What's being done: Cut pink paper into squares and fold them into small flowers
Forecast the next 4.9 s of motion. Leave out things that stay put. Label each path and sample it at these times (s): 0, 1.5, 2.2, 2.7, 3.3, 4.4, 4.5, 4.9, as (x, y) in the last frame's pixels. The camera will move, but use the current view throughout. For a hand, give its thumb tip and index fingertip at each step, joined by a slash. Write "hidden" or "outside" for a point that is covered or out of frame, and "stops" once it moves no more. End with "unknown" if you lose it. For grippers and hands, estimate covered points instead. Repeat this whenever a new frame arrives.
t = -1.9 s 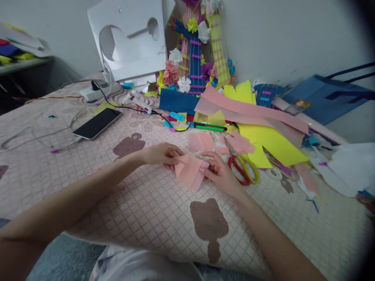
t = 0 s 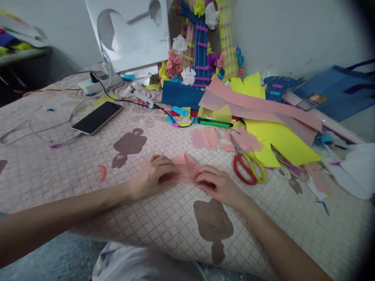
left hand: (175, 179)/(179, 178) (178, 178)/(179, 179) (182, 179)/(179, 179) (184, 179)/(180, 178) (183, 176)/(182, 176) stops
right hand: (200, 185)/(197, 186) (197, 180)/(195, 182) (195, 177)/(197, 181) (191, 178)/(192, 180) stops

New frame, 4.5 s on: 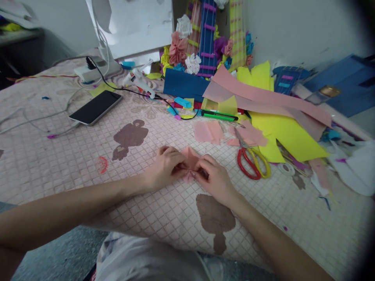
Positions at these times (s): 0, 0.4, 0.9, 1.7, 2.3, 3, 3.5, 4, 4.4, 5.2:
left hand: (186, 171)/(186, 171) (185, 170)/(185, 170) (186, 170)/(185, 170) (188, 181)/(186, 172) (187, 177)/(183, 170) (191, 179)/(197, 177) (187, 180)/(194, 182) (188, 176)/(191, 178) (186, 175)/(192, 178) (183, 174)/(187, 176)
right hand: (195, 172)/(196, 174) (195, 172)/(196, 174) (195, 172)/(196, 173) (194, 179)/(193, 174) (187, 179)/(193, 173) (197, 174)/(196, 163) (206, 163)/(205, 162) (200, 163)/(202, 163) (187, 179)/(196, 172) (209, 166)/(212, 164)

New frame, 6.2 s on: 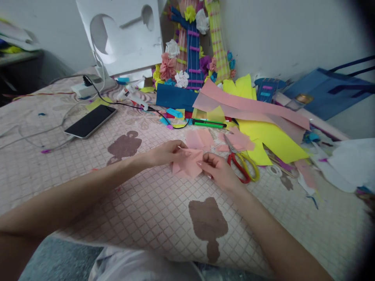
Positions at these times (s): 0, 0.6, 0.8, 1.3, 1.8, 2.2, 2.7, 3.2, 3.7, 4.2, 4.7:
small pink paper square: (188, 163) (187, 160) (187, 160) (184, 170) stops
left hand: (190, 156)/(187, 155) (178, 161)/(181, 150) (177, 161)/(182, 152) (175, 179)/(175, 173) (173, 179)/(174, 180) (172, 178)/(173, 180) (173, 176)/(173, 178) (175, 175)/(172, 178) (174, 176)/(172, 177) (174, 175)/(171, 178) (172, 174)/(174, 175)
right hand: (198, 162)/(202, 165) (203, 170)/(202, 162) (196, 172)/(196, 166) (196, 176)/(194, 176) (195, 179)/(193, 180) (194, 178)/(192, 180) (193, 177)/(193, 181) (191, 177)/(194, 180) (191, 176)/(195, 180) (190, 176)/(195, 181) (192, 177)/(192, 177)

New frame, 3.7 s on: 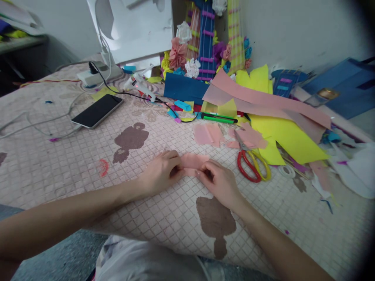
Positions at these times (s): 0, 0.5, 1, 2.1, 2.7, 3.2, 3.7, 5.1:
small pink paper square: (192, 164) (192, 164) (191, 164) (193, 164) (191, 169) (191, 169) (193, 156) (194, 164)
left hand: (182, 171)/(179, 172) (181, 170)/(178, 173) (180, 169)/(182, 170) (180, 158)/(184, 152) (200, 162)/(202, 160) (197, 162)/(200, 160) (191, 146)/(191, 143) (181, 163)/(185, 168)
right hand: (199, 172)/(203, 176) (198, 172)/(204, 177) (200, 173)/(200, 172) (220, 159)/(221, 163) (207, 166)/(208, 164) (215, 157)/(214, 160) (219, 153)/(213, 156) (213, 170)/(203, 171)

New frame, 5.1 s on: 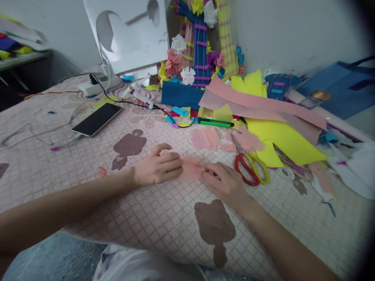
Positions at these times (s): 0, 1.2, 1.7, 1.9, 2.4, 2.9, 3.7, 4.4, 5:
left hand: (178, 169)/(183, 174) (181, 177)/(182, 176) (182, 175)/(179, 176) (183, 174)/(179, 175) (183, 176)/(179, 176) (183, 175)/(178, 176) (188, 177)/(184, 174) (186, 183)/(191, 171) (186, 174)/(192, 170)
right hand: (210, 175)/(200, 176) (202, 181)/(199, 183) (201, 178)/(202, 182) (201, 177)/(202, 181) (200, 177)/(203, 181) (199, 175)/(202, 180) (194, 176)/(197, 175) (200, 181)/(191, 169) (200, 175)/(193, 173)

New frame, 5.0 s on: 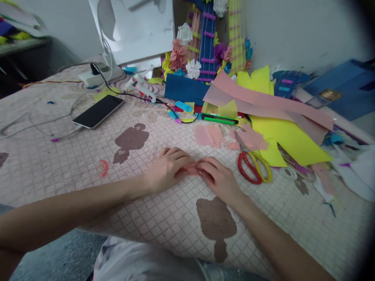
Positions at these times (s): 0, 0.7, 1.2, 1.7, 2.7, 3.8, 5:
small pink paper square: (192, 168) (195, 167) (194, 165) (192, 164) (199, 160) (200, 159) (203, 157)
left hand: (189, 170)/(194, 167) (188, 171)/(192, 172) (187, 163)/(185, 167) (186, 159)/(182, 162) (203, 164)/(197, 164) (198, 159)/(193, 161) (192, 153)/(191, 151)
right hand: (203, 171)/(195, 169) (205, 171)/(198, 171) (203, 166)/(200, 168) (202, 162)/(203, 165) (206, 161)/(207, 164) (208, 160)/(209, 166) (215, 160)/(215, 163)

